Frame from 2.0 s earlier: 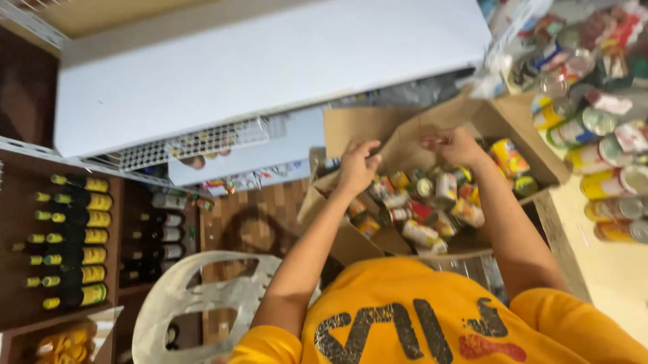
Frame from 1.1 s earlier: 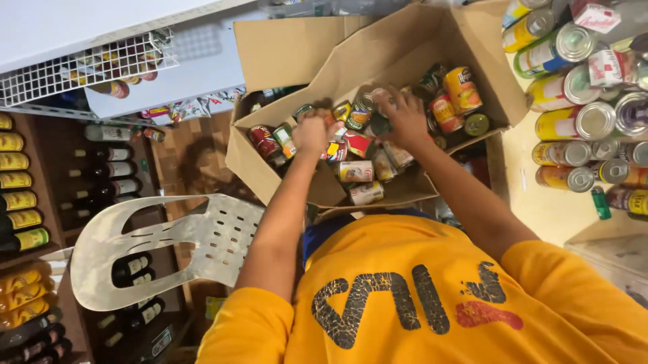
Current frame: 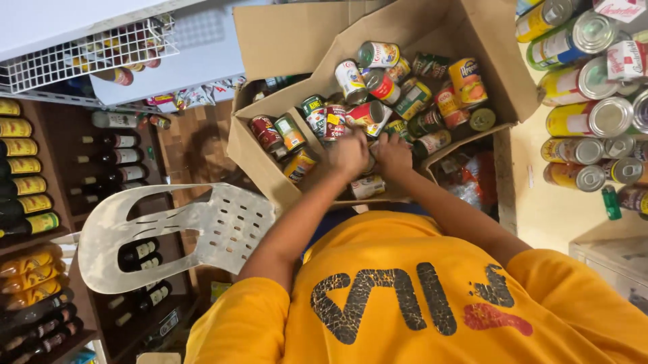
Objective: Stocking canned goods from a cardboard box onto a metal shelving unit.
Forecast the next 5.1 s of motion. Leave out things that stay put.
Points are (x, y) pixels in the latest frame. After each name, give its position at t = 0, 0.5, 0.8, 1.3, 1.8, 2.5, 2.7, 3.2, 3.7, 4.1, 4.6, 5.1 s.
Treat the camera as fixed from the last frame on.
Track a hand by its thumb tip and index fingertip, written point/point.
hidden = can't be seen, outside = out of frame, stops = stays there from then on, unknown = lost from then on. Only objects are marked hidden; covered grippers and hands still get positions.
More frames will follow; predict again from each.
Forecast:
white Century Tuna can: (379, 55) (379, 55) (379, 55) (379, 55) (379, 55) (379, 55) (379, 55) (358, 65) (350, 59) (346, 67) (332, 74) (296, 63)
white can with blue and yellow label: (350, 80) (350, 80) (350, 80) (350, 80) (350, 80) (350, 80) (345, 96) hidden hidden hidden hidden hidden
left hand: (364, 148)/(361, 141) (371, 197)/(373, 153) (372, 205)/(385, 159) (367, 197)/(371, 161) (364, 176)/(377, 153) (318, 107)/(327, 96) (320, 102)/(330, 76) (356, 95)/(339, 65) (353, 84)/(343, 64) (353, 82)/(349, 75) (345, 77)/(339, 69) (322, 56)/(316, 44)
right hand: (379, 163)/(383, 139) (385, 166)/(385, 139) (361, 100)/(365, 70) (379, 133)/(382, 132) (382, 147)/(384, 149) (368, 56)/(362, 55) (370, 67)/(372, 62) (356, 76)/(379, 54) (358, 59)/(357, 60) (360, 72)/(363, 68) (350, 78)/(351, 60) (326, 53)/(325, 34)

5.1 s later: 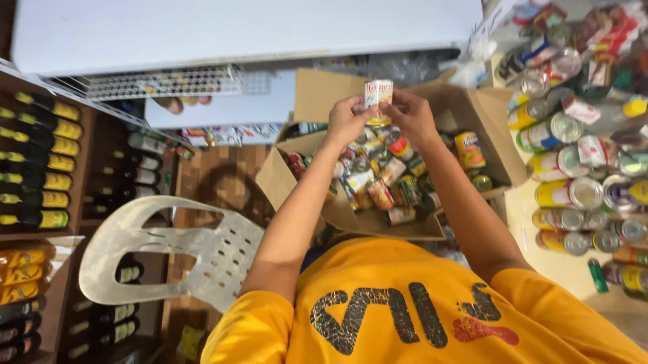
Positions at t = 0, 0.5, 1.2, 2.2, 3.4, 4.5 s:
white Century Tuna can: (379, 101) (345, 16) outside outside outside outside
left hand: (376, 108)/(371, 100) (349, 25)/(338, 12) outside outside outside outside
right hand: (383, 105)/(383, 93) (357, 21)/outside outside outside outside outside

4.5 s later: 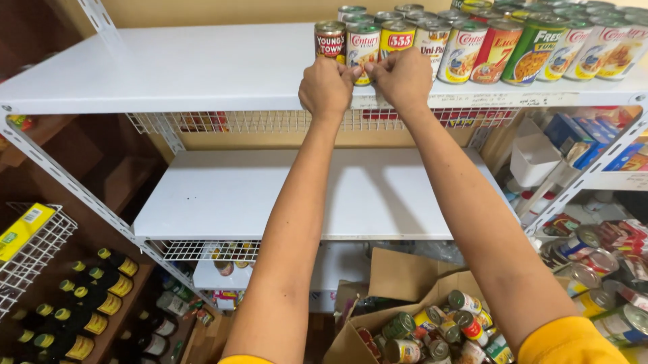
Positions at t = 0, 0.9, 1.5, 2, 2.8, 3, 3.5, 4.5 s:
white Century Tuna can: (464, 301) (464, 301) (464, 301) (464, 301) (473, 304) (477, 305) (490, 298) (450, 287)
left hand: (360, 68)/(348, 76) (369, 97)/(361, 101) (492, 261)/(484, 257) (471, 308)/(471, 301) (467, 311)/(464, 301) (471, 311)/(468, 301) (494, 299)/(486, 278) (450, 291)/(440, 277)
right hand: (368, 66)/(381, 73) (444, 100)/(440, 113) (513, 241)/(509, 245) (510, 309)/(509, 303) (490, 311)/(488, 299) (494, 306)/(498, 299) (507, 306)/(500, 318) (462, 291)/(456, 290)

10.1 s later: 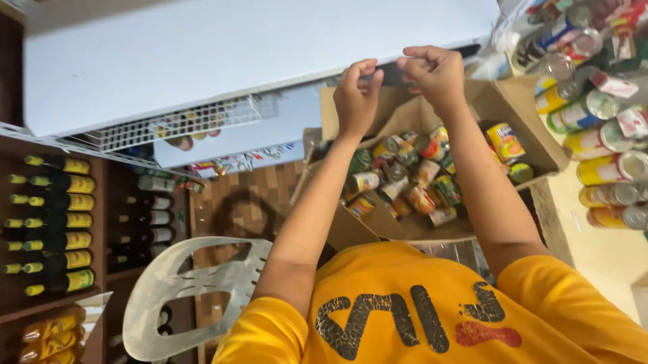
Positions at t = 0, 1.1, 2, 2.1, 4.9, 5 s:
red and yellow CDO Karne Norte can: (432, 149) (418, 143) (444, 128) (446, 125) outside outside
left hand: (380, 73)/(373, 62) (422, 172)/(413, 156) (426, 135)/(427, 133) (430, 133)/(429, 127) outside outside
right hand: (402, 60)/(405, 52) (426, 160)/(428, 140) (453, 134)/(440, 126) (452, 130)/(441, 122) unknown

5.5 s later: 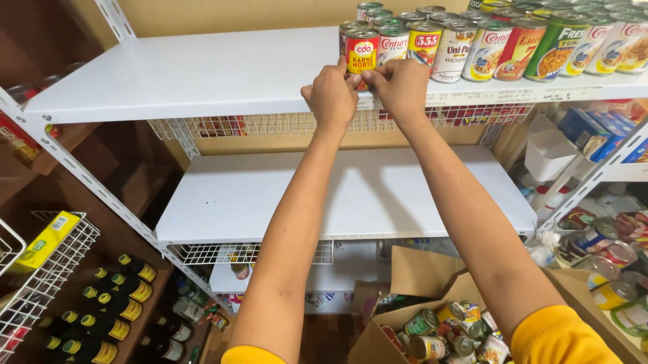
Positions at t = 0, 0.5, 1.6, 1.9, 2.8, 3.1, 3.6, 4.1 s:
red and yellow CDO Karne Norte can: (361, 59) (361, 59) (369, 73) hidden hidden hidden hidden hidden
left hand: (354, 79)/(344, 59) (354, 77)/(344, 62) (379, 124)/(367, 102) (440, 210)/(433, 195) (513, 318)/(515, 314) (508, 330)/(506, 316) (504, 333)/(500, 317) (516, 312)/(503, 295)
right hand: (366, 74)/(376, 74) (365, 75)/(375, 78) (416, 144)/(420, 134) (476, 208)/(479, 202) (545, 312)/(540, 299) (538, 313)/(526, 297) (530, 321)/(517, 298) (526, 295)/(529, 285)

